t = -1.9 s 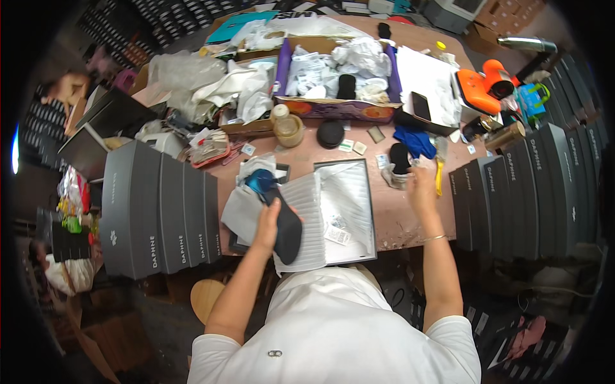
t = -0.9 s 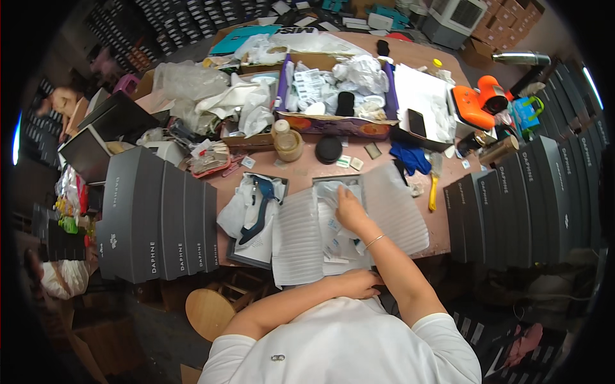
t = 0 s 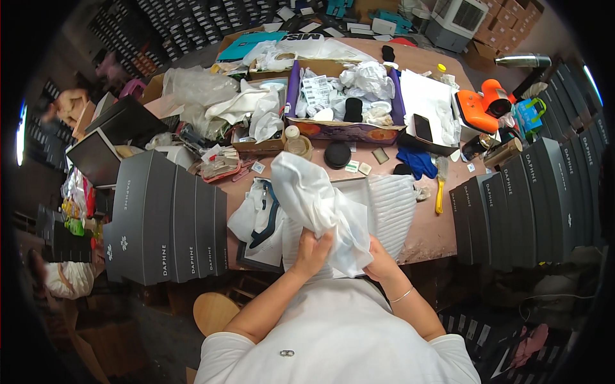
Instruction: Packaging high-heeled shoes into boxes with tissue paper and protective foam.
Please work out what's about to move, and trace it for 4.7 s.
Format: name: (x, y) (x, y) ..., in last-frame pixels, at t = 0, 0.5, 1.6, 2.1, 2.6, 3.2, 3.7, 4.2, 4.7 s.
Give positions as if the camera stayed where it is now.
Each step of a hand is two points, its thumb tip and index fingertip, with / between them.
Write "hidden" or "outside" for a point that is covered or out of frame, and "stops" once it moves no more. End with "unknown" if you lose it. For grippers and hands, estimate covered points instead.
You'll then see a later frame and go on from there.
teal high-heeled sandal: (336, 226) (378, 223) (346, 222) (359, 227) (370, 233) (378, 232) (369, 237) (363, 243) (324, 235)
white tissue shoe bag: (320, 209) (340, 202) (354, 216) stops
left hand: (334, 235)/(324, 210) (256, 166)/(271, 156) (350, 230)/(344, 223) (355, 244)/(356, 234) (362, 257)/(360, 243) (339, 233)/(346, 230) (337, 248)/(357, 257) (334, 243)/(360, 253) (338, 254)/(335, 227)
right hand: (345, 250)/(342, 228) (394, 232)/(392, 216) (350, 260)/(350, 239) (359, 259)/(356, 244) (358, 259)/(355, 248) (387, 235)/(382, 224) (385, 227)/(379, 222) (383, 227)/(378, 224) (339, 252)/(339, 243)

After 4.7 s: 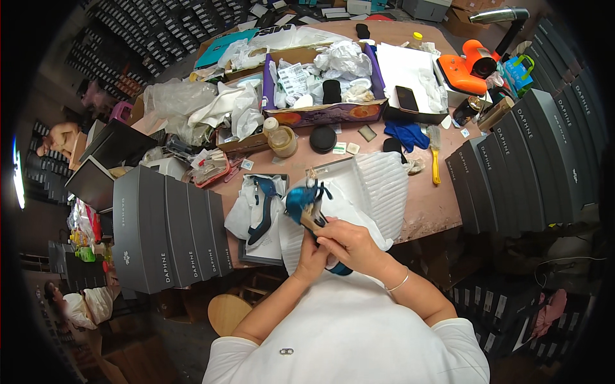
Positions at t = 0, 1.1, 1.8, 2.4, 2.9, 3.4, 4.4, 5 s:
teal high-heeled sandal: (313, 221) (328, 223) (338, 206) (339, 215) (340, 256) (413, 219) (342, 293) (405, 247)
white tissue shoe bag: (348, 211) (348, 211) (348, 211) (348, 211) (348, 211) (330, 219) (311, 244) (401, 244)
left hand: (331, 238)/(326, 211) (317, 216)/(346, 212) (304, 214)/(313, 206) (260, 208)/(258, 207) (317, 264)/(327, 253) (286, 203)/(289, 200) (302, 286)/(303, 272) (419, 300)/(432, 293)
right hand: (329, 236)/(328, 227) (322, 278)/(327, 258) (336, 246)/(339, 202) (344, 235)/(340, 203) (389, 229)/(378, 207) (433, 252)/(406, 227) (352, 318)/(344, 277) (414, 256)/(400, 237)

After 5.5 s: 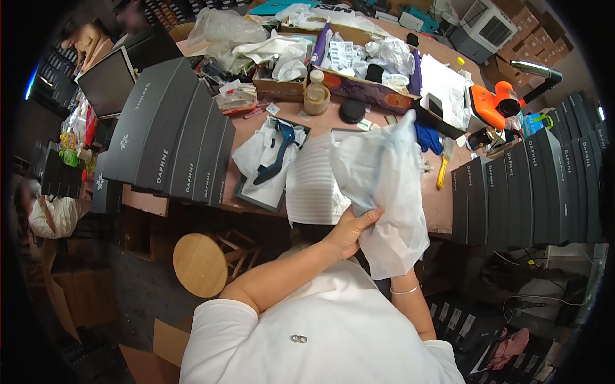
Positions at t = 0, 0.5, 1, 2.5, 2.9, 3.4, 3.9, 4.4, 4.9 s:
teal high-heeled sandal: (279, 154) (279, 154) (279, 154) (327, 185) (323, 191) (324, 185) (341, 216) (385, 165) (360, 169)
teal high-heeled sandal: (382, 182) (408, 185) hidden hidden hidden hidden hidden hidden hidden
white tissue shoe bag: (256, 155) (256, 155) (256, 155) (256, 155) (256, 155) (256, 155) (256, 155) (287, 163) (298, 137)
white tissue shoe bag: (386, 192) (406, 188) hidden hidden hidden hidden hidden hidden hidden
white ribbed foam sheet: (324, 182) (324, 182) (379, 151) (384, 165) (384, 165) (372, 184) (384, 162) stops
left hand: (382, 207)/(378, 195) (327, 254)/(331, 238) (361, 204)/(363, 190) (312, 220)/(310, 195) (311, 207)/(313, 193) (317, 201)/(317, 185) (315, 205)/(332, 188) (311, 128)/(310, 132) (323, 171)/(316, 164)
right hand: (384, 226)/(393, 202) (394, 199)/(394, 188) (358, 209)/(356, 197) (342, 165)/(338, 151) (352, 155)/(343, 147) (384, 184)/(389, 174) (360, 234)/(330, 211) (413, 194)/(376, 190) (395, 212)/(354, 200)

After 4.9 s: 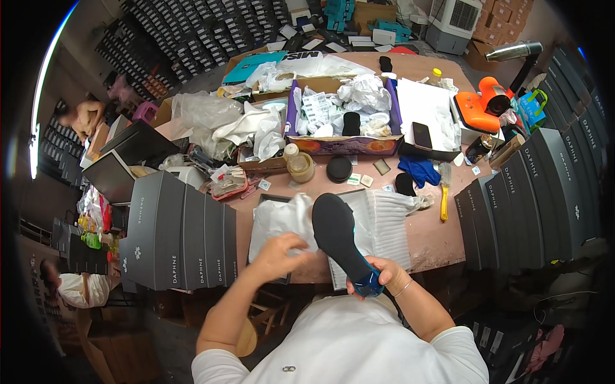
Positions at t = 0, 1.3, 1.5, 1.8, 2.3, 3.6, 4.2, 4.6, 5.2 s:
teal high-heeled sandal: (345, 246) (352, 248) (344, 249) (343, 246) (367, 256) (329, 231) (338, 250) (345, 248) (344, 254)
white tissue shoe bag: (285, 221) (362, 236) (362, 236) (362, 236) (362, 236) (362, 236) (362, 236) hidden hidden
black polishing sponge: (405, 184) hidden hidden (377, 154) (389, 218) (405, 167) (393, 169) (364, 196) (366, 188)
left hand: (310, 255)/(305, 247) (361, 254)/(363, 246) (355, 254)/(354, 246) (355, 252)/(355, 248) (377, 269)/(377, 264) (330, 222)/(333, 217) (352, 251)/(353, 250) (363, 249)/(358, 247) (356, 266)/(354, 258)
right hand: (384, 281)/(346, 274) (365, 171)/(357, 156) (354, 171)/(346, 160) (385, 171)/(381, 146) (387, 218)/(387, 210) (365, 256)/(355, 261) (393, 173)/(397, 170) (360, 231)/(348, 221) (368, 201)/(363, 190)

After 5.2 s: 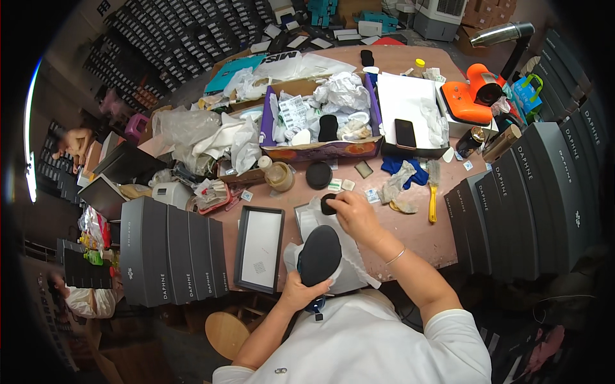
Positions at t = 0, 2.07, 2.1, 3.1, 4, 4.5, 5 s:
teal high-heeled sandal: (318, 266) (237, 307) (233, 307) (277, 283) (229, 292) (245, 303) (214, 292)
white tissue shoe bag: hidden (231, 244) (228, 243) (284, 261) (250, 265) (260, 288) (217, 284)
black polishing sponge: (330, 204) (367, 192) stops
left hand: (329, 279)/(327, 271) (194, 283)/(196, 267) (192, 284)/(193, 267) (269, 331)/(281, 329) (225, 280)/(247, 267) (240, 282)/(261, 278) (219, 287)/(224, 274)
right hand: (340, 212)/(333, 202) (274, 333)/(246, 312) (273, 333)/(244, 312) (278, 287)/(275, 273) (234, 318)/(221, 295) (243, 296)/(221, 281) (268, 326)/(258, 315)

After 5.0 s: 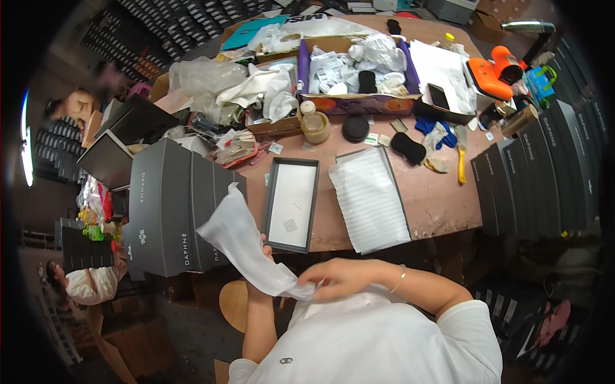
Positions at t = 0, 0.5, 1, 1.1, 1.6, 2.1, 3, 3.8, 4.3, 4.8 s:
teal high-heeled sandal: (248, 253) (303, 252) (361, 201) (374, 187) hidden hidden hidden hidden hidden hidden
white tissue shoe bag: (246, 246) (302, 250) (364, 204) (377, 189) hidden hidden hidden hidden hidden hidden
gray shoe box base: (372, 199) (372, 199) (372, 199) (372, 199) (372, 199) (386, 187) (361, 204) (353, 210) (395, 206) (467, 198)
gray Daphne box lid: (291, 204) (291, 204) (291, 204) (291, 204) (291, 203) (352, 191) (359, 201) (349, 209) (396, 205) (477, 194)
white ribbed foam sheet: (368, 200) (368, 200) (410, 184) (417, 184) (403, 173) (403, 173) hidden hidden hidden hidden
yellow-handled brush: (461, 155) (461, 155) (461, 155) (461, 155) (461, 155) (461, 155) (461, 155) (422, 147) (412, 146) (412, 146)
left hand: (250, 248)/(255, 233) (290, 234)/(298, 228) (360, 194)/(359, 189) (379, 184)/(374, 181) (326, 223)/(306, 212) (338, 243)/(340, 231) (347, 224)/(339, 220) (338, 233)/(330, 238) (391, 248)/(375, 234) (331, 210)/(314, 184)
right hand: (320, 286)/(305, 276) (341, 271)/(333, 228) (442, 193)/(438, 191) (447, 197)/(443, 195) (396, 202)/(401, 176) (399, 205)/(402, 183) (399, 205)/(399, 207) (408, 163)/(417, 156) (415, 214)/(419, 195) (429, 207)/(429, 193)

